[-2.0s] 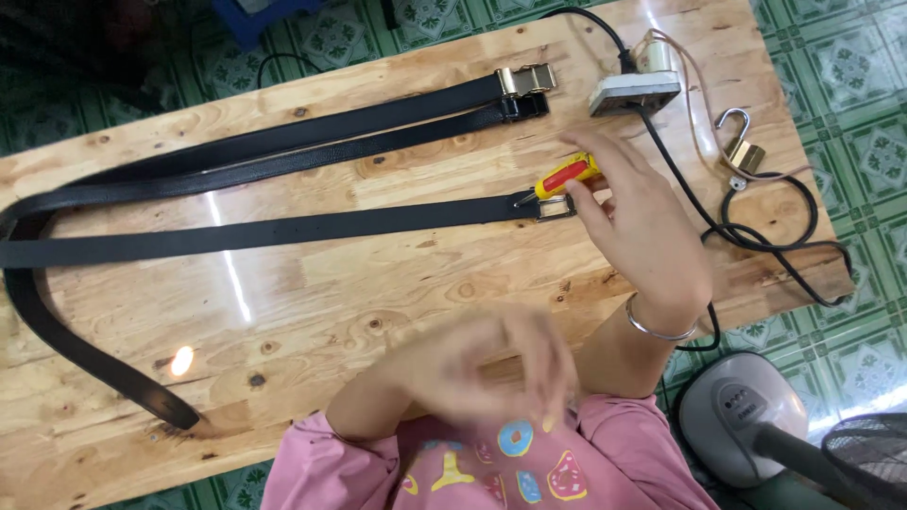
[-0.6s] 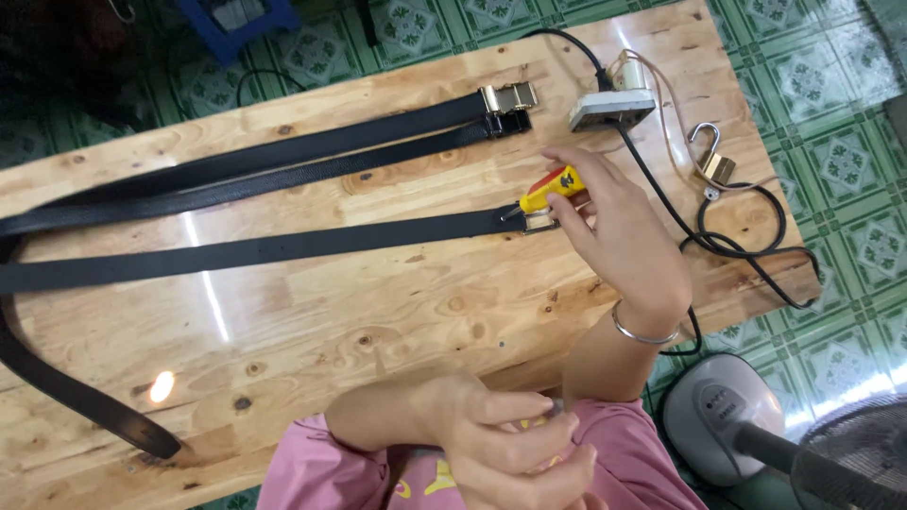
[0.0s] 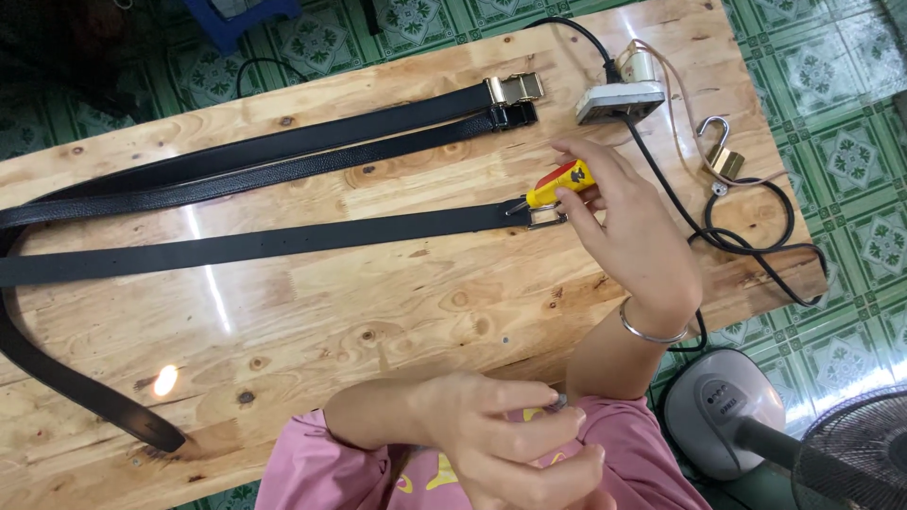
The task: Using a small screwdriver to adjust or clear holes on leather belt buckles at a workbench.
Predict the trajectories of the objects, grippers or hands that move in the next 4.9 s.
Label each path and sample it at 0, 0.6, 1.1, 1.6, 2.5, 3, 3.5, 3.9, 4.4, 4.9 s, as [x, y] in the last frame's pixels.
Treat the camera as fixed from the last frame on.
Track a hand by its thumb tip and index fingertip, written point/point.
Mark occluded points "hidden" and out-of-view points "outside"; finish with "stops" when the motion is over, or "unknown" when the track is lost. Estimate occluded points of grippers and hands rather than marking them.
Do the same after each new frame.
left hand: [605, 502]/[590, 468] [545, 505]/[602, 484] [610, 488]/[574, 460] [570, 501]/[591, 473] [598, 471]/[579, 455] [591, 461]/[576, 450] [595, 467]/[578, 453] [606, 492]/[592, 471] [599, 495]/[585, 467] [583, 481]/[568, 455]
right hand: [564, 190]/[553, 146] [560, 187]/[552, 147] [563, 190]/[554, 147] [561, 189]/[554, 147] [558, 189]/[551, 147] [554, 191]/[540, 162] [555, 194]/[542, 145] [568, 182]/[540, 132] [554, 181]/[534, 151] [559, 185]/[547, 147]

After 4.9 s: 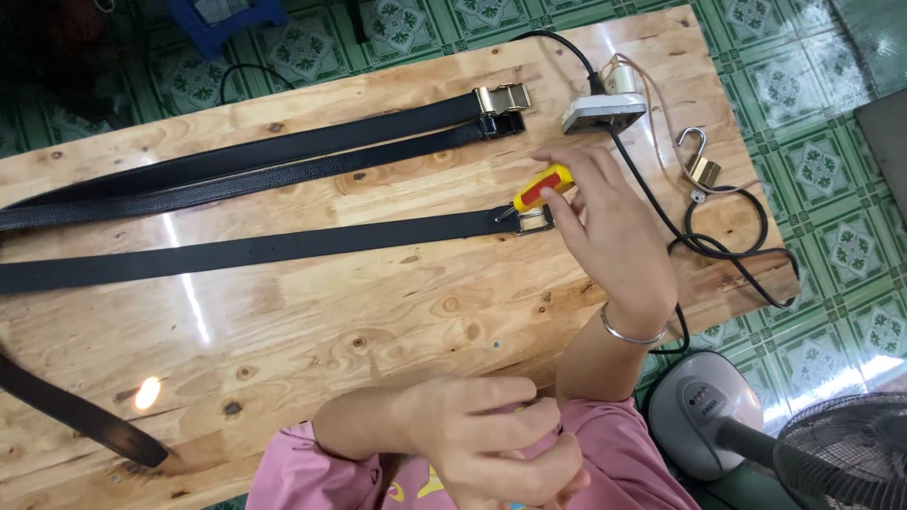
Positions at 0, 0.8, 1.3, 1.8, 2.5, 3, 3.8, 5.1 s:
left hand: [581, 482]/[566, 457] [511, 339]/[486, 337] [502, 247]/[488, 205] [490, 236]/[484, 206] [490, 239]/[491, 210] [489, 239]/[490, 209] [491, 239]/[492, 209] [473, 507]/[522, 500]
right hand: [550, 194]/[538, 158] [559, 202]/[531, 151] [575, 195]/[550, 151] [545, 202]/[529, 145] [539, 201]/[538, 171] [552, 200]/[547, 156] [541, 209]/[539, 164] [535, 200]/[526, 170]

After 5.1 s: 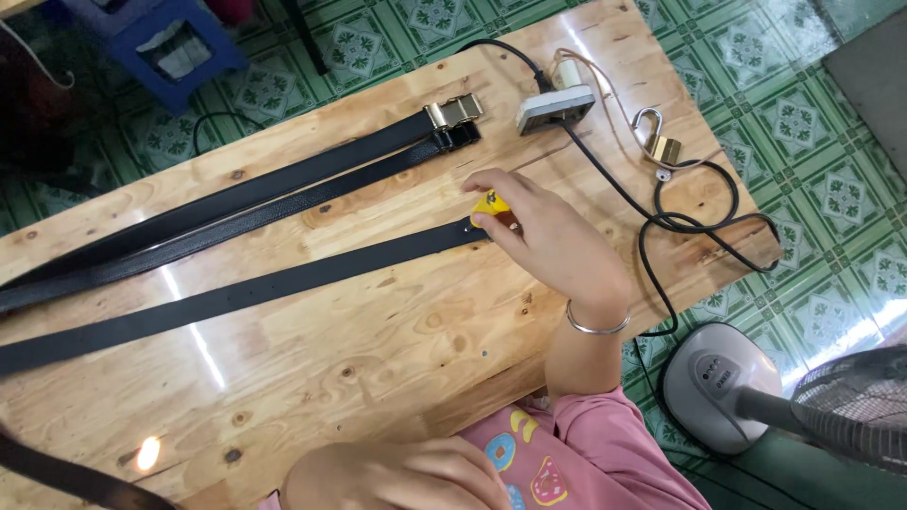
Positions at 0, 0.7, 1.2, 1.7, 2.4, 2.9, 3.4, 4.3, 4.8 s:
right hand: [481, 213]/[469, 186] [481, 219]/[483, 198] [495, 221]/[482, 188] [492, 218]/[484, 186] [494, 195]/[491, 162] [483, 199]/[474, 154] [493, 199]/[478, 171] [503, 202]/[485, 160] [495, 220]/[499, 196]

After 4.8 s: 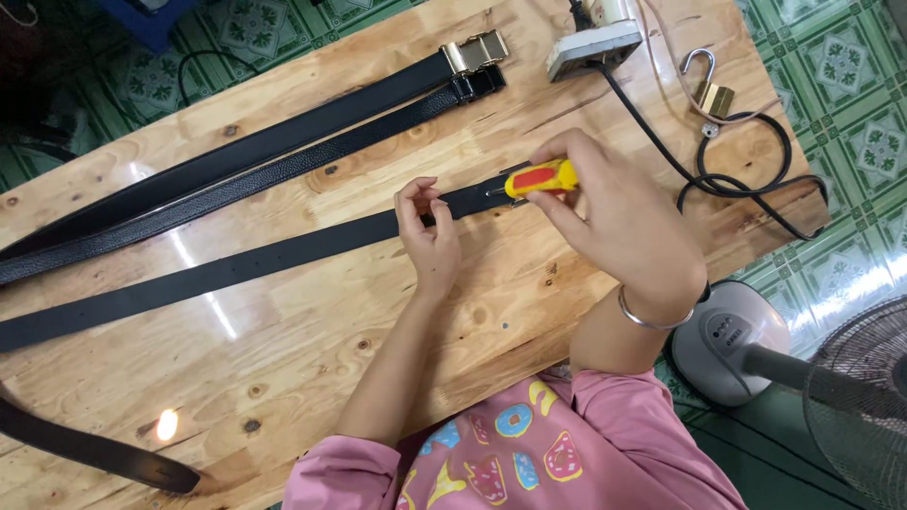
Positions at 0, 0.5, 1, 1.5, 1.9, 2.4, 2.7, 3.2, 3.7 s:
yellow and red screwdriver: [537, 180] [527, 168] [521, 159] [531, 161] [547, 168] [548, 160] [538, 166] [564, 177] [553, 190]
left hand: [432, 201]/[433, 183] [433, 202]/[437, 184] [432, 203]/[436, 183] [434, 205]/[438, 185] [436, 204]/[442, 187] [437, 206]/[447, 191] [441, 210]/[440, 193] outside outside
right hand: [537, 193]/[542, 164] [498, 186]/[508, 166] [498, 154]/[523, 96] [556, 158]/[521, 110] [559, 180]/[537, 100] [565, 170]/[538, 108] [558, 172]/[531, 120] [588, 179]/[568, 119] [580, 192]/[556, 128]

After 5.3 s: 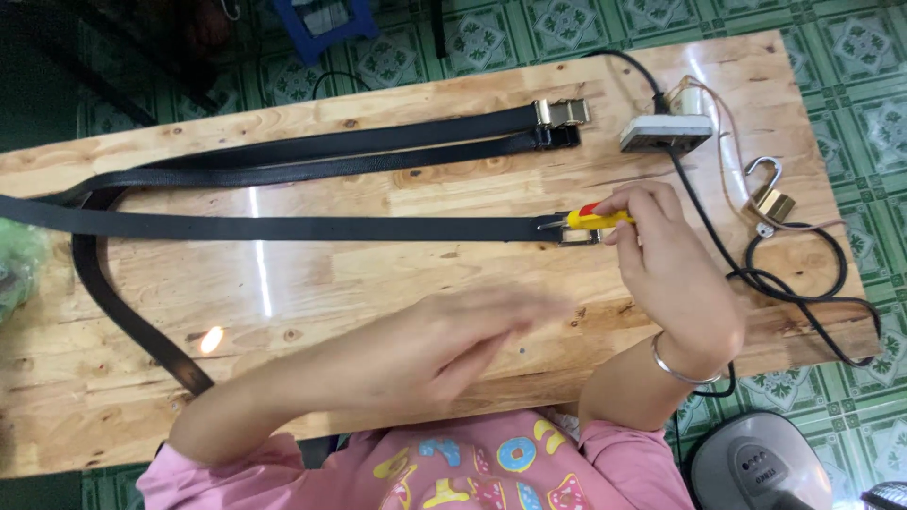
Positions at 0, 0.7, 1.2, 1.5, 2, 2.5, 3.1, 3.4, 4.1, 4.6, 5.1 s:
yellow and red screwdriver: [591, 218] [599, 223] [591, 222] [590, 224] [586, 225] [586, 224] [576, 210] [577, 200] [584, 195] [539, 165] [623, 381]
right hand: [627, 225]/[598, 211] [620, 234]/[596, 232] [619, 236]/[598, 232] [618, 237]/[591, 232] [613, 238]/[587, 231] [612, 238]/[587, 231] [581, 210]/[573, 173] [588, 203]/[581, 159] [579, 211]/[589, 154] [523, 180]/[529, 175] [663, 445]/[589, 382]

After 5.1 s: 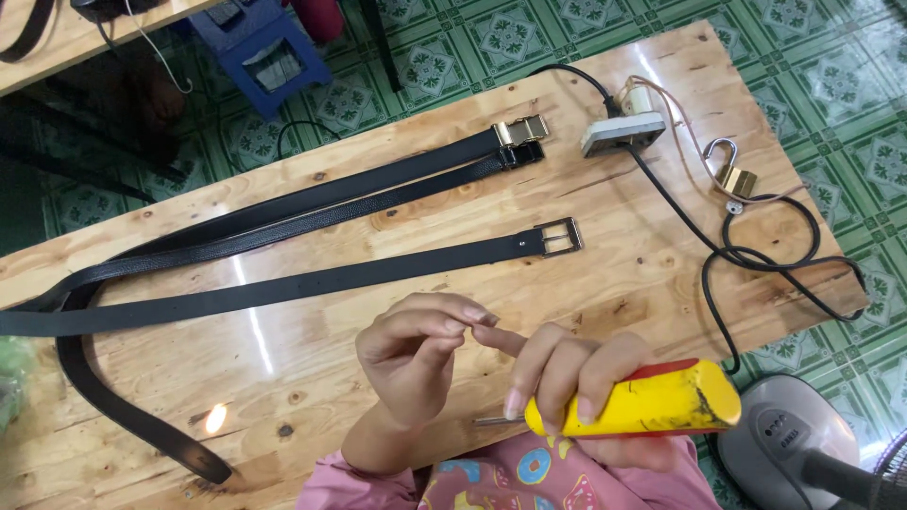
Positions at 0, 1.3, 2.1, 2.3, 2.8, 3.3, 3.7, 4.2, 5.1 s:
yellow and red screwdriver: [624, 402] [611, 464] [623, 407] [623, 437] [631, 448] [669, 450] [663, 434] [664, 422] [608, 462]
left hand: [449, 334]/[459, 331] [446, 364]/[455, 349] [442, 360]/[446, 346] [440, 341]/[443, 339] [435, 351]/[452, 349] [408, 345]/[435, 336] [411, 343]/[437, 338] [402, 361]/[432, 351] [481, 344]/[438, 346]
right hand: [673, 461]/[592, 410] [660, 453]/[552, 464] [655, 464]/[581, 418] [637, 497]/[564, 449] [619, 458]/[572, 448] [653, 471]/[605, 453] [684, 474]/[605, 445] [712, 478]/[618, 437] [575, 453]/[558, 445]

